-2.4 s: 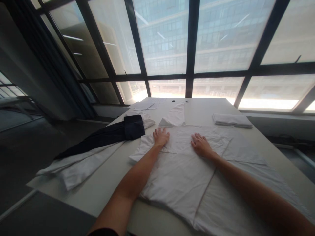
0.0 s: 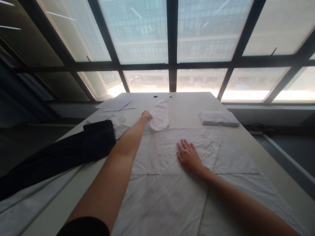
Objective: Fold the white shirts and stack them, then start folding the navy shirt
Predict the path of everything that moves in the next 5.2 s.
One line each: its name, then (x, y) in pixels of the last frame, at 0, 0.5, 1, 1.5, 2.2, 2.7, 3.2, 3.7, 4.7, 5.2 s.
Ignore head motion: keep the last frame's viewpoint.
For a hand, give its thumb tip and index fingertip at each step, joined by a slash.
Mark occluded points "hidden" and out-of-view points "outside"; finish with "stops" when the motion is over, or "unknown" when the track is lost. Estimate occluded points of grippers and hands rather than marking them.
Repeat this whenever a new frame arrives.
white long-sleeved shirt: (185, 184) (182, 186) (184, 189) (185, 191) (181, 190) (185, 196) (185, 198) (182, 185) (185, 177) (186, 176)
left hand: (156, 118)/(152, 115) (156, 119)/(157, 114) (153, 168)/(164, 166) (153, 172)/(158, 181) (139, 145)/(144, 138) (135, 141)/(142, 133) (134, 141)/(140, 132) unknown
right hand: (178, 153)/(177, 143) (179, 144)/(175, 139) (187, 143)/(185, 141) (164, 134)/(164, 138) (160, 134)/(157, 126) (248, 192)/(235, 182) (267, 208)/(251, 193) (176, 132)/(175, 128) (171, 130)/(170, 128) (171, 130)/(171, 129)

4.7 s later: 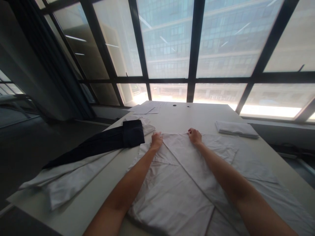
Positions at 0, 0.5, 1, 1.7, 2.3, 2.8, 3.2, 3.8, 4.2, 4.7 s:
white long-sleeved shirt: (199, 178) (201, 177) (201, 177) (199, 182) (201, 186) (202, 186) (202, 187) (203, 190) (204, 188) (201, 185)
left hand: (162, 137)/(163, 133) (180, 141)/(178, 135) (173, 139)/(173, 133) (175, 138)/(174, 133) (175, 137)/(174, 133) (186, 142)/(186, 135) (230, 192)/(225, 167) (218, 174)/(219, 162) (220, 175)/(219, 162) (204, 161)/(209, 152)
right hand: (189, 133)/(188, 132) (189, 133)/(188, 132) (175, 139)/(173, 133) (229, 157)/(227, 156) (263, 216)/(276, 225) (268, 228)/(269, 215) (258, 191)/(257, 184) (221, 197)/(228, 180) (228, 208)/(236, 189) (205, 162)/(205, 151)

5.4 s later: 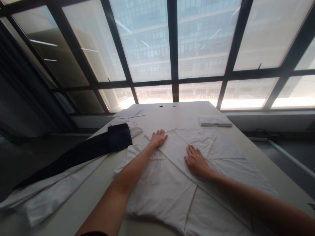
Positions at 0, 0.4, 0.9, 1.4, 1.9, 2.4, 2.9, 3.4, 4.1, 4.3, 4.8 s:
left hand: (167, 136)/(164, 131) (161, 136)/(157, 131) (165, 139)/(165, 134) (156, 137)/(151, 133) (172, 140)/(170, 135) (172, 141)/(172, 136) (172, 141)/(171, 135) (172, 141)/(171, 135) (190, 158)/(191, 147) stops
right hand: (186, 157)/(187, 147) (184, 156)/(185, 146) (166, 138)/(164, 133) (173, 134)/(175, 129) (173, 134)/(175, 129) (174, 138)/(174, 132) (186, 145)/(186, 138) (205, 136)/(205, 131) (197, 144)/(195, 137) (194, 166)/(189, 151) (209, 167)/(201, 158)

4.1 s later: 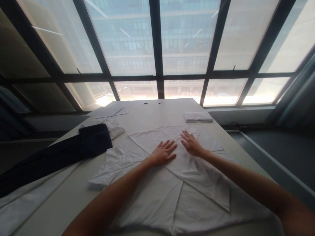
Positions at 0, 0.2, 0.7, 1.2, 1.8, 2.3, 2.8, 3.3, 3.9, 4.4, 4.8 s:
left hand: (176, 156)/(177, 146) (176, 155)/(177, 145) (176, 156)/(177, 146) (208, 196)/(214, 194) (211, 218)/(225, 209) stops
right hand: (183, 142)/(180, 135) (180, 164)/(175, 150) (194, 163)/(187, 155) (203, 148)/(197, 144) (202, 149)/(196, 145) (222, 176)/(215, 166) (239, 189)/(238, 193) (236, 191)/(229, 188) (244, 204)/(236, 184) (246, 216)/(234, 192) (250, 207)/(239, 191)

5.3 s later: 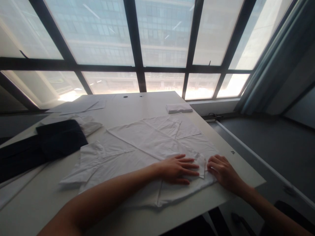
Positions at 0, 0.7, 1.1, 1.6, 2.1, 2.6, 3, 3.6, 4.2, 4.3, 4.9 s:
right hand: (210, 167)/(208, 171) (209, 168)/(210, 171) (212, 166)/(210, 170) (219, 131)/(217, 129) (208, 130)/(206, 128) (196, 136)/(195, 129) (215, 125)/(217, 120) (184, 134)/(183, 128) (209, 119)/(206, 119) (209, 118)/(207, 118) (181, 135)/(180, 129)

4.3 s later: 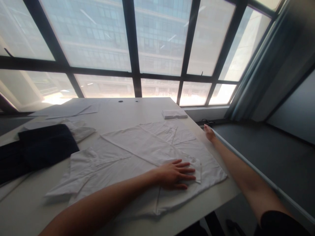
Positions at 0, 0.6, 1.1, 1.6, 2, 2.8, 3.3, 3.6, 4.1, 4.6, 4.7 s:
left hand: (187, 191)/(196, 180) (187, 190)/(197, 180) (180, 167)/(186, 161) (141, 139)/(143, 132) (136, 134)/(136, 130) (134, 135)/(135, 130) (123, 134)/(120, 130) (112, 134)/(110, 131) (84, 154)/(86, 148) (76, 168)/(72, 162) (75, 170)/(71, 168)
right hand: (204, 124)/(202, 124) (177, 140)/(176, 134) (182, 137)/(181, 133) (142, 138)/(138, 131) (136, 137)/(136, 132) (144, 130)/(143, 127) (147, 129)/(147, 125) stops

